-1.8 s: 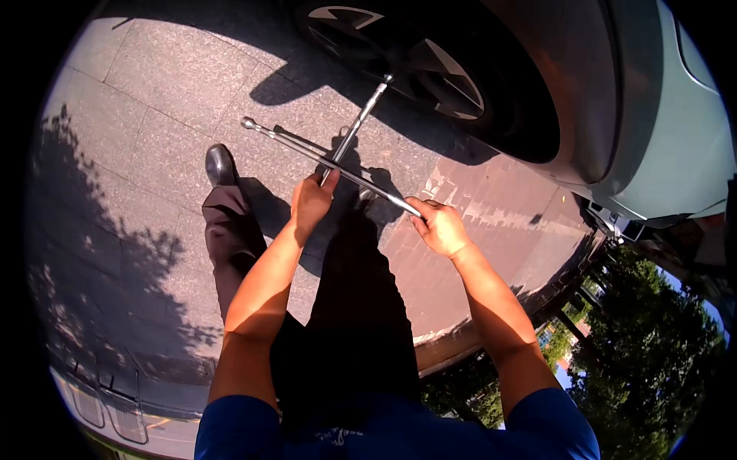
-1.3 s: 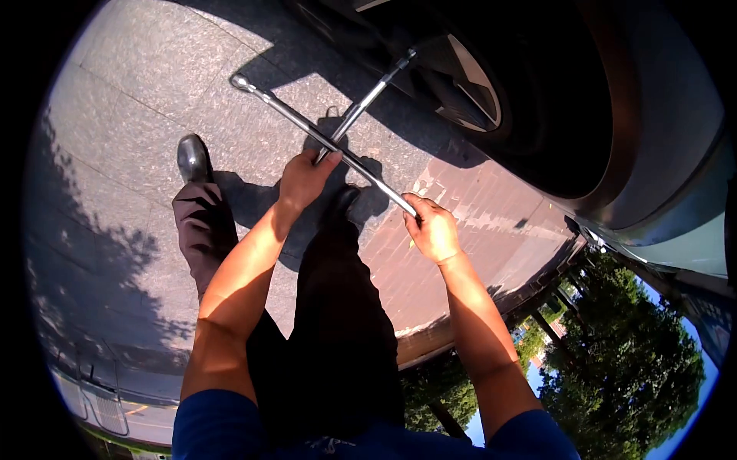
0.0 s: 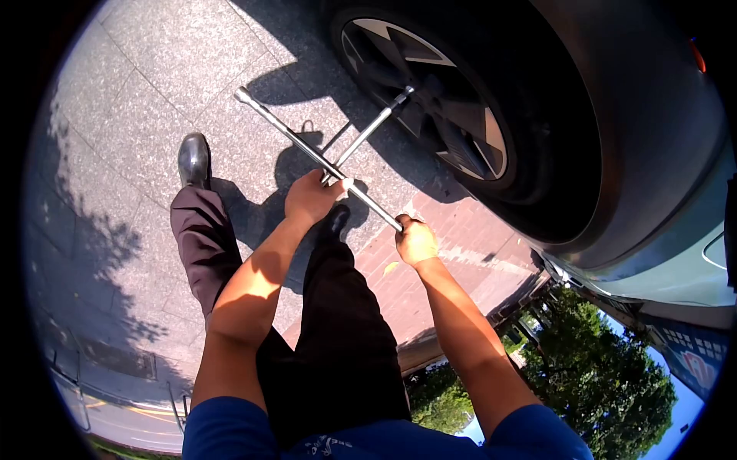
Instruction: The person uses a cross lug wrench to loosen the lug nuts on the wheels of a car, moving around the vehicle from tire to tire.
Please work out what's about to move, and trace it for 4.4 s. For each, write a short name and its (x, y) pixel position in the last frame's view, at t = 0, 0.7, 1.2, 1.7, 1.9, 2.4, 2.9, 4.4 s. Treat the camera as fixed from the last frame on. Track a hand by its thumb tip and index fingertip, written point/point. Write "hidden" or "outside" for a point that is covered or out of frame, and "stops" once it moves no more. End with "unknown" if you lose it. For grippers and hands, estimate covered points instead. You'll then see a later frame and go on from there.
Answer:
chrome cross lug wrench: (334, 171) (336, 158) (327, 186) (344, 180) (350, 182) (357, 177) (347, 169) (334, 153)
left hand: (346, 182)/(328, 180) (351, 167)/(334, 169) (341, 194)/(321, 196) (357, 188)/(337, 194) (359, 190)/(344, 196) (371, 184)/(353, 181) (364, 180)/(348, 173) (350, 165)/(339, 157)
right hand: (402, 232)/(399, 224) (403, 219)/(409, 213) (392, 246)/(392, 245) (404, 237)/(401, 232) (413, 237)/(409, 234) (396, 217)/(399, 215) (380, 201)/(387, 197) (392, 212)/(397, 208)

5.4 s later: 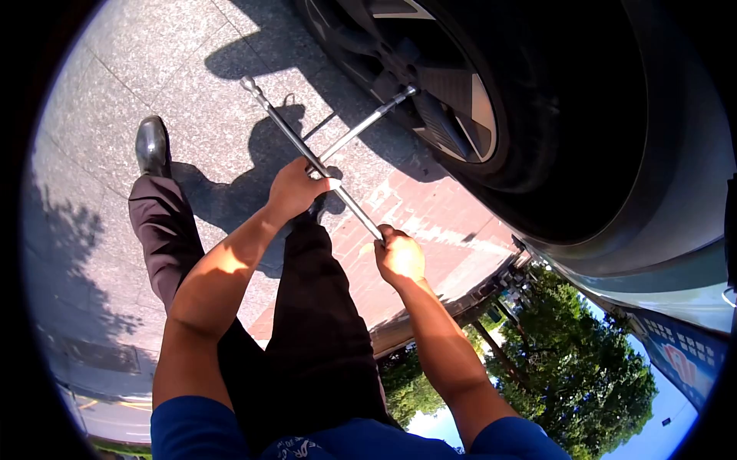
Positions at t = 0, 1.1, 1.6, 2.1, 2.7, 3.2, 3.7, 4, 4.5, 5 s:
chrome cross lug wrench: (317, 164) (329, 165) (329, 166) (374, 285) (398, 344) (436, 347) (486, 308) (510, 284) (559, 233) (599, 186)
left hand: (333, 182)/(316, 171) (348, 183)/(332, 172) (168, 210)/(158, 184) unknown
right hand: (381, 241)/(382, 234) (397, 235)/(401, 227) (394, 238)/(393, 232) unknown

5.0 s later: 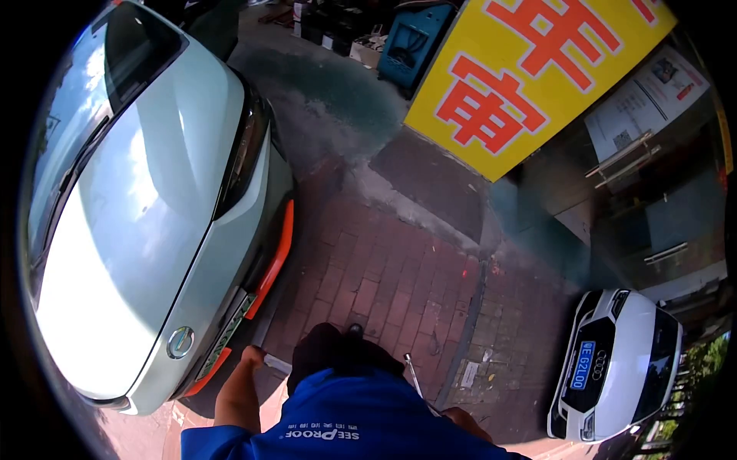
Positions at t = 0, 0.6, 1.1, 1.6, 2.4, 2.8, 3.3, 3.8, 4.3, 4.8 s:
chrome cross lug wrench: (420, 397) (446, 200) (393, 90) (315, 42) (271, 62) (281, 74) (269, 98) (265, 101) (264, 101) (261, 107)
left hand: (267, 349)/(261, 355) (308, 179)/(302, 185) (305, 163)/(298, 172) (311, 107)/(308, 116) (277, 76)/(282, 85) (282, 76)/(288, 72) (270, 95)/(276, 96) (265, 97)/(271, 97) (263, 97)/(269, 97) (257, 100)/(263, 102)
right hand: (437, 415)/(437, 416) (471, 217)/(474, 219) (415, 92)/(419, 95) (338, 30)/(336, 31) (277, 44)/(275, 47) (273, 52)/(271, 56) (257, 76)/(255, 78) (252, 80)/(250, 83) (250, 80)/(249, 83) (246, 94)/(244, 95)

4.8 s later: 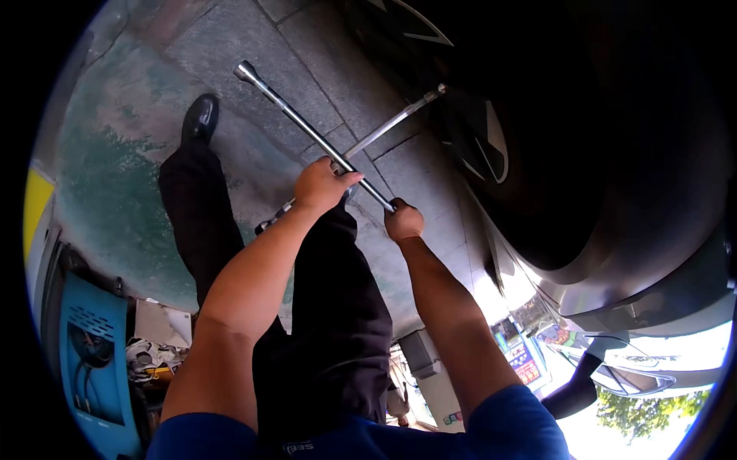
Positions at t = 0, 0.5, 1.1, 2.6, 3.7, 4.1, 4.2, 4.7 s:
chrome cross lug wrench: (342, 160) (340, 159) (321, 148) (327, 134) (328, 149) (330, 147) (328, 146) (324, 136)
left hand: (361, 177)/(338, 173) (355, 179)/(330, 172) (336, 158)/(311, 163) (336, 148)/(314, 140) (337, 161)/(329, 157) (339, 159)/(335, 155) (337, 158)/(332, 153) (333, 150)/(326, 142)
right hand: (390, 211)/(394, 208) (387, 218)/(391, 210) (377, 204)/(376, 199) (388, 206)/(385, 202) (388, 229)/(392, 220) (385, 227)/(390, 211) (383, 226)/(389, 208) (386, 222)/(388, 217)

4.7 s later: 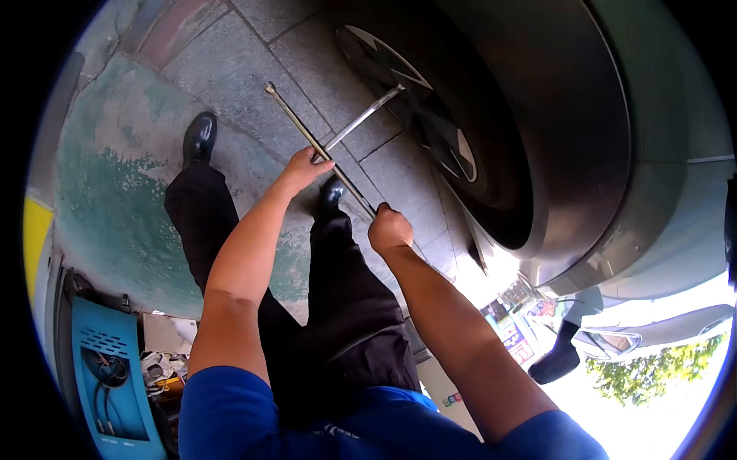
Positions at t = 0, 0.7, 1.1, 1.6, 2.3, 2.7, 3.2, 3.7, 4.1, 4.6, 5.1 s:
chrome cross lug wrench: (324, 152) (314, 180) (333, 162) (349, 171) (338, 158) (335, 154) (333, 183) (338, 184) (344, 191) (347, 182) (351, 180)
left hand: (333, 164)/(325, 156) (328, 191)/(312, 179) (347, 177)/(332, 167) (364, 182)/(346, 176) (352, 171)/(332, 165) (351, 172)/(332, 165) (350, 198)/(329, 193) (356, 196)/(339, 190) (361, 200)/(343, 197) (360, 190)/(344, 184) (365, 190)/(348, 188)
right hand: (381, 220)/(382, 216) (369, 240)/(367, 234) (381, 220)/(381, 215) (387, 202)/(392, 198) (372, 196)/(375, 189) (369, 192)/(372, 184) (370, 221)/(370, 213) (383, 234)/(384, 223) (397, 244)/(396, 238) (396, 238)/(396, 233) (386, 214)/(391, 209)

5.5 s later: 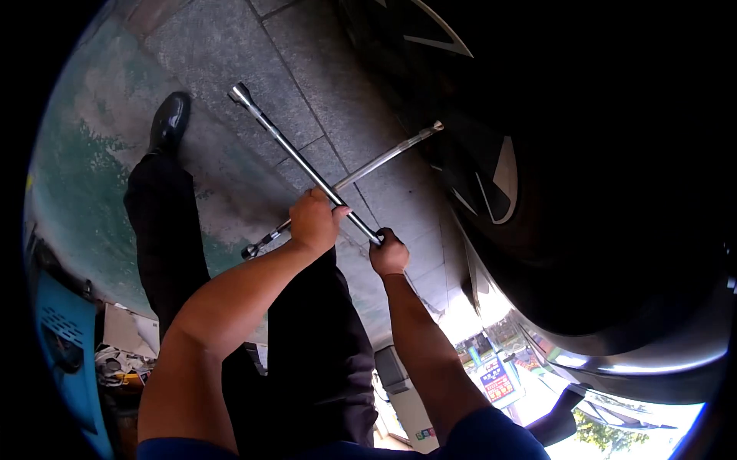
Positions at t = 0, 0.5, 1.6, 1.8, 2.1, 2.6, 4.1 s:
chrome cross lug wrench: (330, 191) (330, 187) (385, 413) (351, 423) (276, 420) (238, 445) (274, 454)
right hand: (373, 239)/(378, 234) (371, 241)/(376, 234) (336, 426)/(334, 434) (318, 430)/(316, 434) (250, 431)/(247, 427) (231, 451)/(231, 457) outside

